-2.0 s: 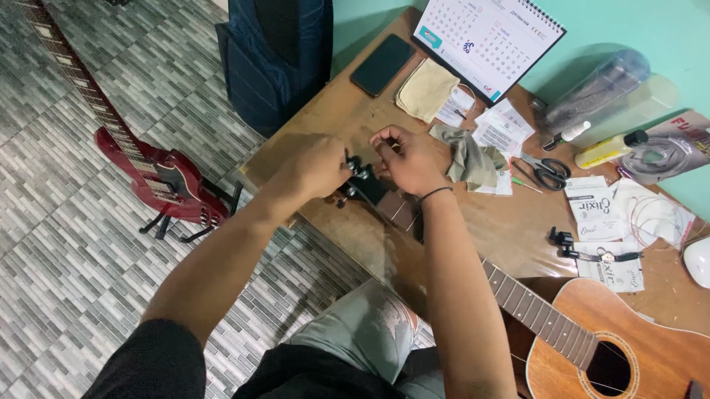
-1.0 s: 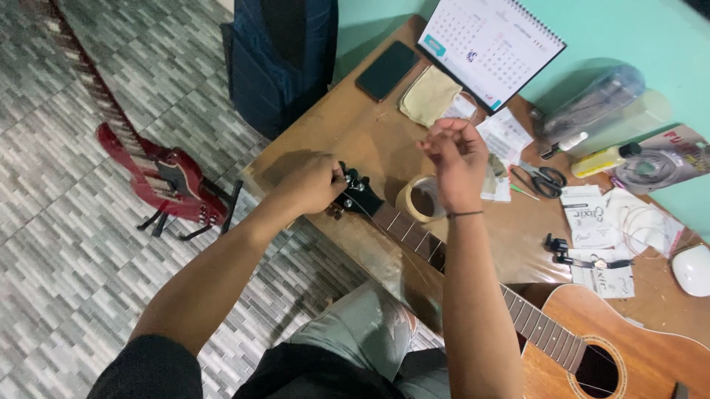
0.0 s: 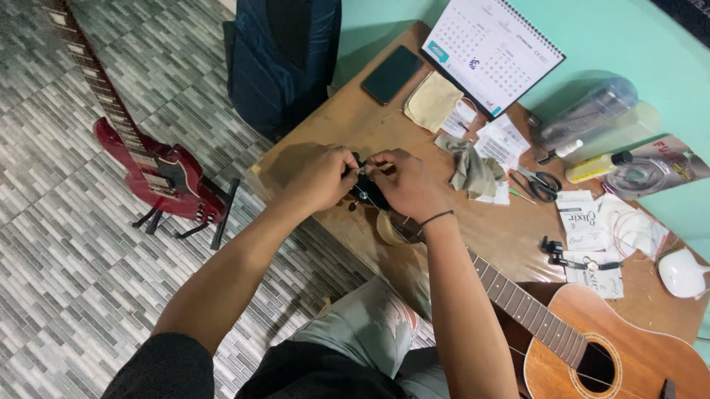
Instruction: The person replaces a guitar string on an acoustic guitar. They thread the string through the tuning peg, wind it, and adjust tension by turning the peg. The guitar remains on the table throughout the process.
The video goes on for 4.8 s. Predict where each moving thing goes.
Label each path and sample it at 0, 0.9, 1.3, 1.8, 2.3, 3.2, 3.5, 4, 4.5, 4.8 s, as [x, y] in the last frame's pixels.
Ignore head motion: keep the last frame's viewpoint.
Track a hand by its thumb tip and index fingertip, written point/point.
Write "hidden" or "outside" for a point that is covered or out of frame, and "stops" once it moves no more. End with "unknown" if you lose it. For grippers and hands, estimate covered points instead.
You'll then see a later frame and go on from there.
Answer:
thin metal guitar string: [362, 171] [363, 170] [365, 188] [364, 182] [360, 182] [360, 170] [364, 166] [361, 195] [365, 183] [365, 183]
right hand: [371, 170]/[371, 161] [370, 171]/[372, 160] [379, 210]/[381, 201] [378, 188]/[382, 187] [375, 188]/[376, 186] [368, 166]/[368, 170] [374, 166]/[374, 160] [371, 206]/[378, 202] [377, 190]/[385, 190] [377, 192]/[384, 191]

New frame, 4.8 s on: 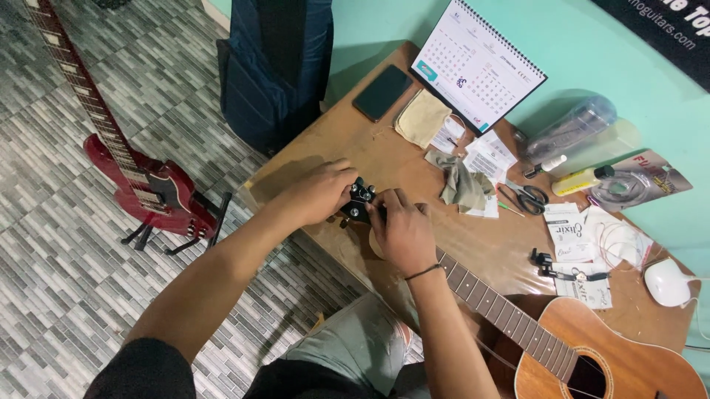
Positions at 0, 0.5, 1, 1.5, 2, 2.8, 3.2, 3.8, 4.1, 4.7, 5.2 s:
thin metal guitar string: [359, 201] [362, 193] [354, 188] [360, 189] [353, 199] [361, 186] [362, 190] [364, 190] [361, 190] [355, 191] [351, 190]
left hand: [350, 188]/[346, 194] [349, 193]/[339, 192] [352, 193]/[340, 192] [350, 196]/[338, 190] [347, 186]/[336, 192] [352, 187]/[345, 187] [348, 184]/[343, 188] [352, 189]/[340, 192] [347, 184]/[335, 191] [345, 183]/[330, 193] [343, 178]/[337, 187]
right hand: [371, 209]/[378, 208] [370, 189]/[373, 183] [363, 183]/[363, 177] [368, 177]/[365, 182] [363, 206]/[368, 208] [372, 188]/[371, 196] [374, 189]/[372, 194] [374, 190]/[374, 194] [373, 193]/[372, 196] [367, 193]/[366, 200] [360, 199]/[361, 194]

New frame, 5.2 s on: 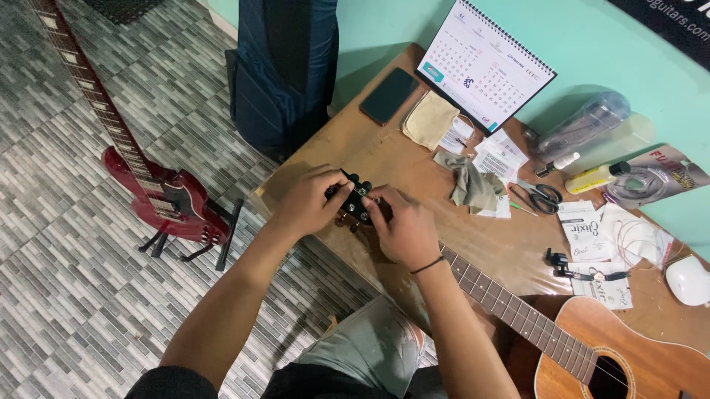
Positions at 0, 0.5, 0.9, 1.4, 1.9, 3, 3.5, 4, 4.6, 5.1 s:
thin metal guitar string: [358, 194] [353, 192] [339, 199] [352, 183] [369, 177] [382, 206] [366, 226] [359, 214] [364, 213] [360, 223]
left hand: [350, 183]/[345, 191] [350, 189]/[347, 194] [346, 202]/[337, 201] [350, 184]/[347, 162] [361, 168]/[354, 166] [392, 223]/[398, 205] [350, 207]/[354, 208] [346, 188]/[352, 191] [355, 200]/[349, 196] [355, 198]/[355, 202]
right hand: [367, 203]/[368, 198] [359, 192]/[360, 186] [342, 190]/[340, 191] [355, 176]/[353, 177] [377, 178]/[375, 162] [411, 143]/[377, 135] [370, 219]/[376, 201] [376, 222]/[373, 222] [374, 223]/[372, 225] [368, 221]/[370, 214]

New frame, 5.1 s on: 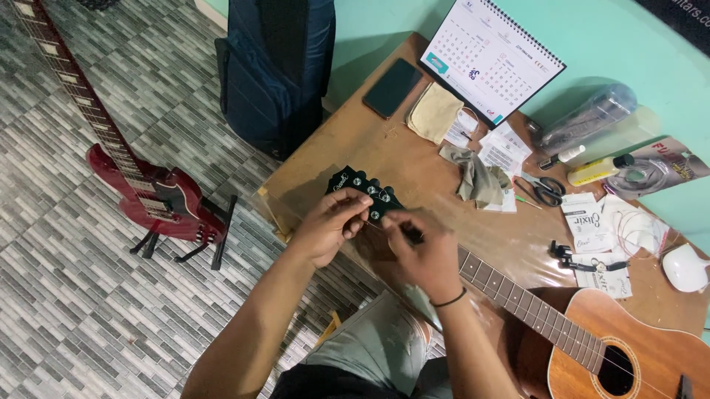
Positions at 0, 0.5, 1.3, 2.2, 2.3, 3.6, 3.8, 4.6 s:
thin metal guitar string: [375, 225] [371, 201] [389, 223] [386, 210] stops
left hand: [368, 199]/[368, 203] [368, 205]/[369, 205] [365, 196]/[365, 194] [368, 191]/[367, 188] [370, 193]/[370, 191] [368, 194]/[367, 205] [369, 194]/[361, 205] [371, 191]/[358, 200]
right hand: [385, 224]/[387, 216] [378, 197]/[376, 195] [408, 205]/[406, 202] [406, 222]/[409, 222] stops

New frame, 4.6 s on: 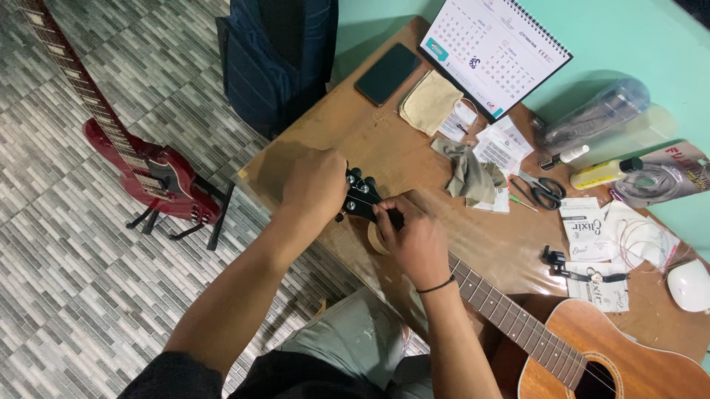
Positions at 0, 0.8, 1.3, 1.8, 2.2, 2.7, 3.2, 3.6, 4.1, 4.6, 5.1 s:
left hand: [346, 177]/[333, 186] [341, 177]/[333, 188] [342, 173]/[336, 185] [339, 178]/[340, 184] [337, 179]/[340, 184] [336, 182]/[337, 187] [338, 182]/[339, 186] [334, 181]/[335, 184] [331, 178]/[329, 183] [325, 177]/[319, 184] [331, 178]/[327, 182]

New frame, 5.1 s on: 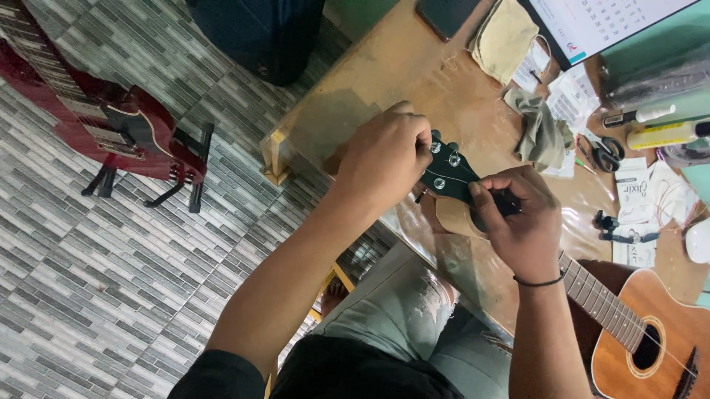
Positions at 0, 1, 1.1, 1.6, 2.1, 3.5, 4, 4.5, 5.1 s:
thin metal guitar string: [449, 177] [451, 176] [451, 178] [460, 179] [468, 178] [468, 182] [470, 184] [552, 267] [625, 372]
left hand: [425, 150]/[422, 156] [425, 144]/[416, 149] [427, 144]/[422, 152] [434, 149]/[432, 150] [441, 148]/[441, 148] [441, 146]/[436, 146] [439, 151]/[429, 149] [554, 211]/[548, 203] [651, 266]/[623, 250]
right hand: [475, 184]/[484, 188] [479, 185]/[482, 189] [477, 185]/[480, 188] [482, 186]/[484, 189] [491, 185]/[491, 186] [504, 189]/[500, 189] [505, 190]/[508, 191] [579, 222]/[594, 206] [693, 272]/[689, 259]

